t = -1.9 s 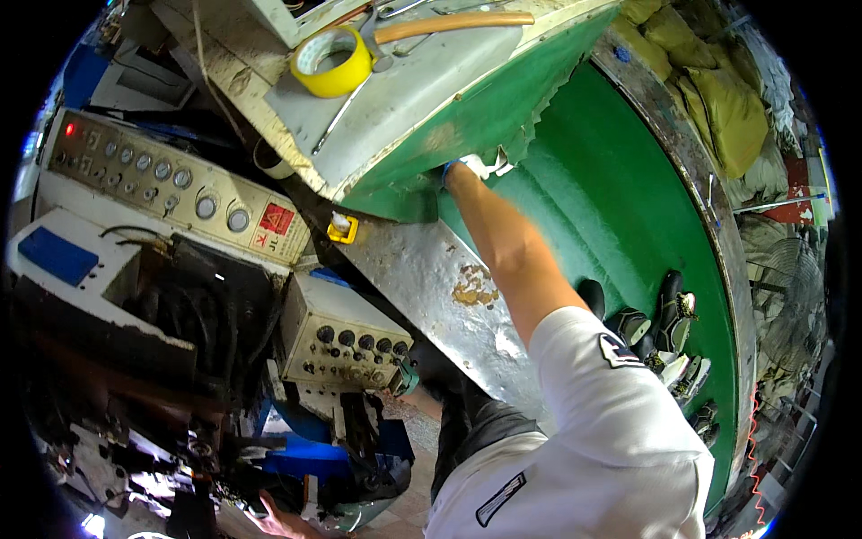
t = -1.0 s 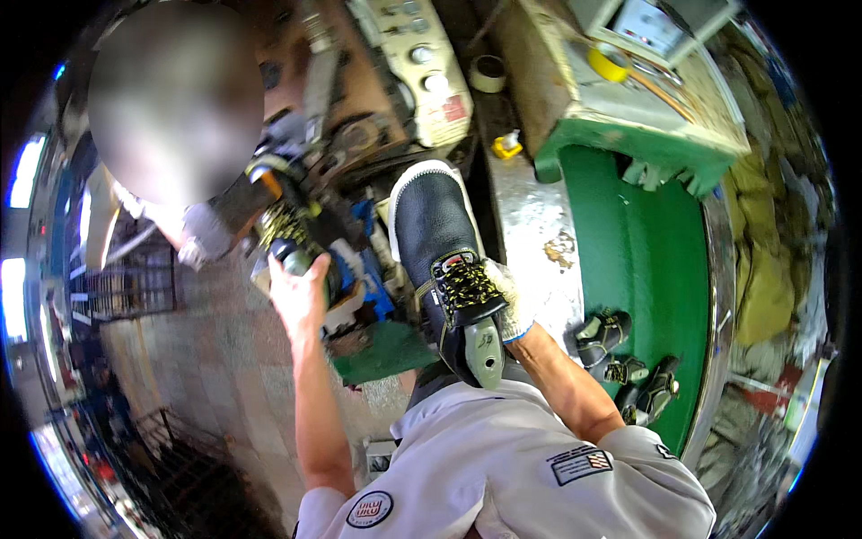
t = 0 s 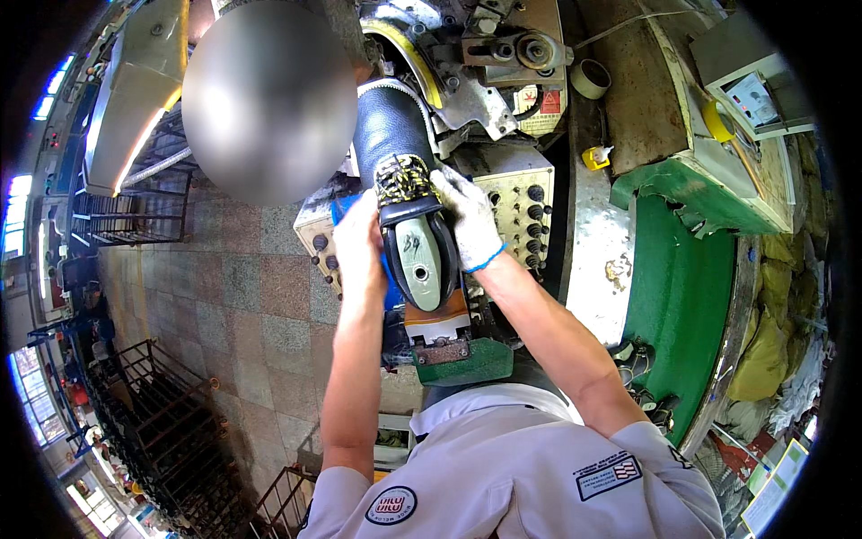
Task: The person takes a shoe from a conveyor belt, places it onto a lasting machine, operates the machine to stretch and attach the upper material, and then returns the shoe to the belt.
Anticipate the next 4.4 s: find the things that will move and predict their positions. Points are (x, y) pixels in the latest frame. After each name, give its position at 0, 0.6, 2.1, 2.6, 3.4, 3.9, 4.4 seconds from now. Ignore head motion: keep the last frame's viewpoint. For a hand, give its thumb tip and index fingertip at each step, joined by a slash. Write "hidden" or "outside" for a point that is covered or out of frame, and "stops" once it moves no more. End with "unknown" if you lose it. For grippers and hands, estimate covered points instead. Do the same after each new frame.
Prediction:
black shoe with yellow laces: hidden hidden (414, 275) (496, 309) (644, 366) (632, 367) (632, 367)
black shoe with yellow laces: (404, 193) (396, 190) (397, 211) (397, 211) (405, 223) (433, 224) (643, 378)
left hand: (368, 195)/(377, 189) (363, 191)/(400, 192) (418, 313)/(386, 298) (416, 318)/(431, 285) (413, 208)/(356, 195) (511, 259)/(494, 237) (657, 329)/(646, 311)
right hand: (434, 181)/(424, 165) (434, 175)/(417, 180) (561, 296)/(562, 273) (549, 294)/(505, 272) (689, 347)/(675, 343) (648, 337)/(644, 321) (697, 380)/(689, 356)

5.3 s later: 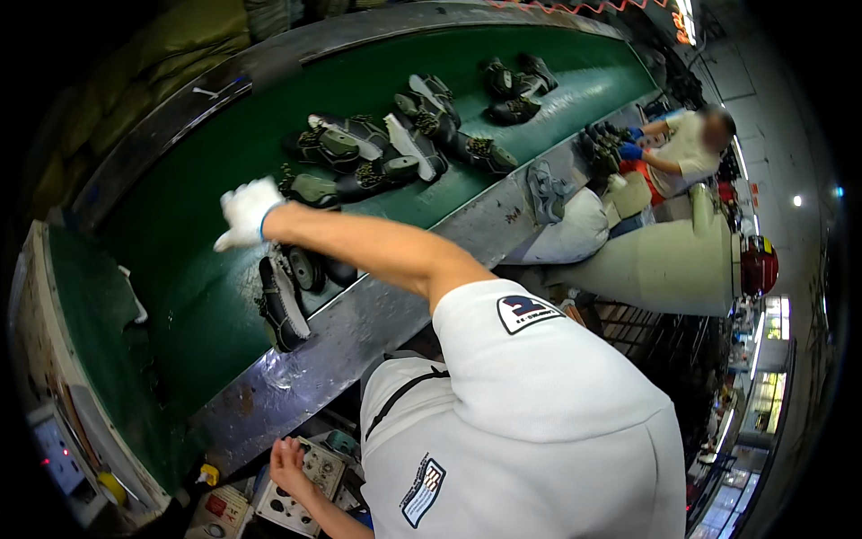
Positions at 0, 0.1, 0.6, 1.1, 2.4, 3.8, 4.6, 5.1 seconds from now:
black shoe with yellow laces: hidden hidden hidden hidden (187, 430) outside stops
left hand: (280, 442)/(279, 439) (295, 441)/(290, 439) (322, 467)/(312, 466) (364, 536)/outside (366, 530)/(366, 531) outside outside outside
right hand: (219, 242)/(240, 213) (225, 287)/(244, 273) outside outside (215, 396)/(214, 416) outside outside outside

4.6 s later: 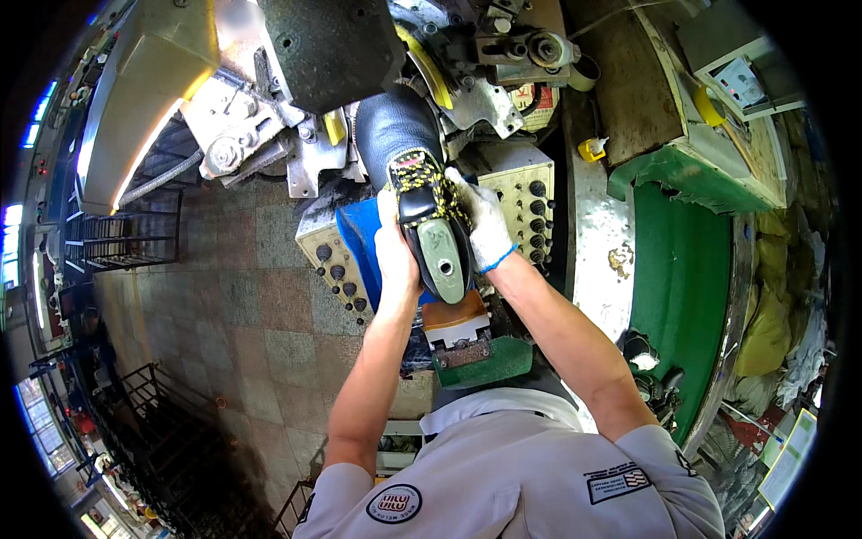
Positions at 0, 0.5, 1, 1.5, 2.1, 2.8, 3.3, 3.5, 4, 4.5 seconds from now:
black shoe with yellow laces: (418, 189) (418, 202) (431, 221) (431, 221) (423, 226) (414, 233) hidden hidden hidden hidden
black shoe with yellow laces: hidden hidden hidden hidden hidden (655, 241) (513, 286) (469, 253) (418, 196) (412, 192)
left hand: (380, 200)/(411, 193) (379, 205)/(405, 193) (407, 235)/(361, 210) (394, 229)/(347, 212) (382, 231)/(362, 237) (386, 233)/(344, 213) (432, 245)/(418, 219) (402, 230)/(385, 207) (380, 210)/(413, 201) (373, 198)/(409, 198)
right hand: (452, 175)/(432, 182) (448, 182)/(432, 194) (581, 223)/(555, 217) (672, 209)/(664, 210) (643, 151)/(651, 166) (655, 264)/(634, 244) (536, 253)/(501, 246) (493, 223)/(464, 211) (450, 174)/(431, 171) (448, 171)/(428, 177)

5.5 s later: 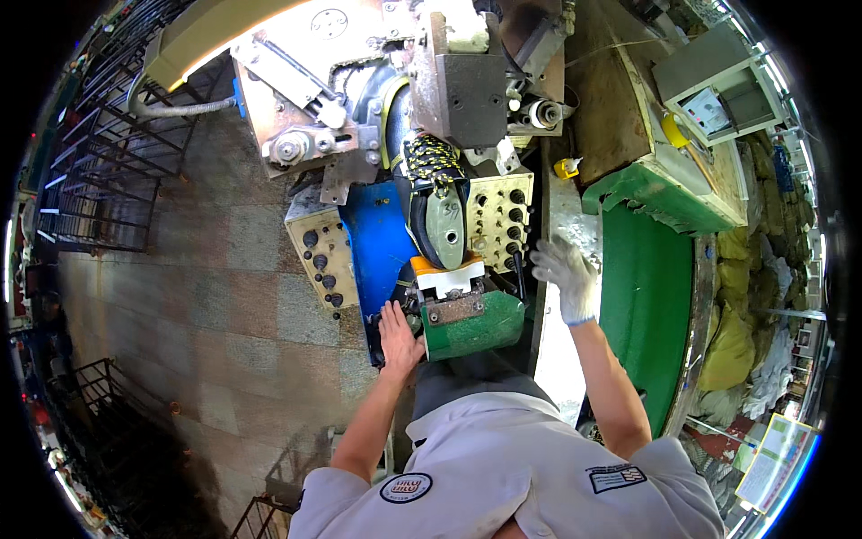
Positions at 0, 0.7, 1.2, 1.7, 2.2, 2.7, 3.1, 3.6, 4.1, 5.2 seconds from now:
black shoe with yellow laces: hidden (392, 327) (546, 308) (614, 343) (618, 364) stops
black shoe with yellow laces: (435, 189) (435, 189) (435, 189) (390, 176) (477, 242) (576, 316) (615, 370) (610, 362) hidden hidden
black shoe with yellow laces: hidden hidden hidden hidden hidden hidden hidden hidden (666, 211) (566, 247)
left hand: (424, 331)/(394, 301) (366, 399)/(422, 348) (603, 272)/(589, 260) (424, 201)/(389, 188) (469, 278)/(481, 240) (600, 273)/(596, 272) (582, 281)/(572, 263) (476, 293)/(458, 284) (462, 295)/(456, 292) (543, 198)/(534, 202)
right hand: (573, 246)/(556, 237) (570, 303)/(487, 257) (627, 275)/(606, 261) (637, 312)/(637, 324) (614, 260)/(563, 241) (639, 290)/(612, 268) (651, 344)/(639, 335) (657, 271)/(654, 280) (653, 202)/(653, 222) (590, 254)/(562, 241)

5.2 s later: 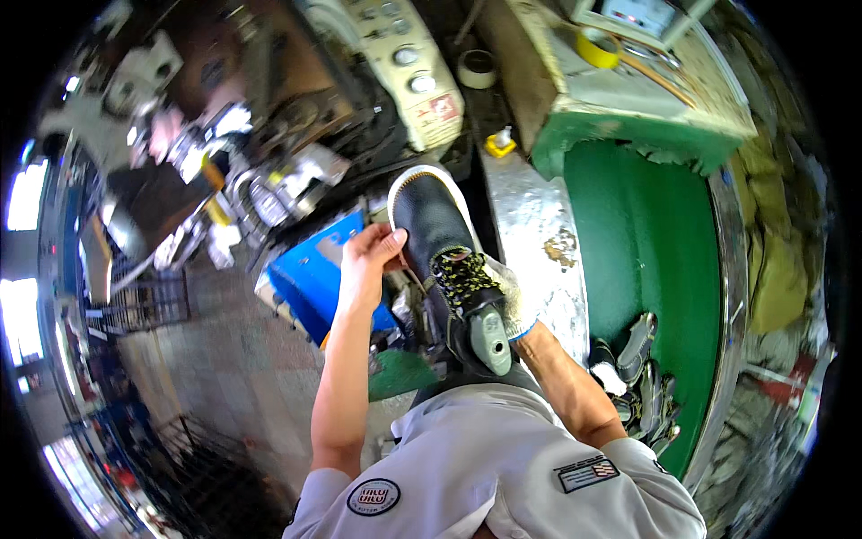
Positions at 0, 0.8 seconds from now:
black shoe with yellow laces: (451, 267) (289, 253)
left hand: (396, 230)/(402, 231) (265, 264)/(277, 250)
right hand: (484, 265)/(459, 254) (297, 242)/(299, 227)

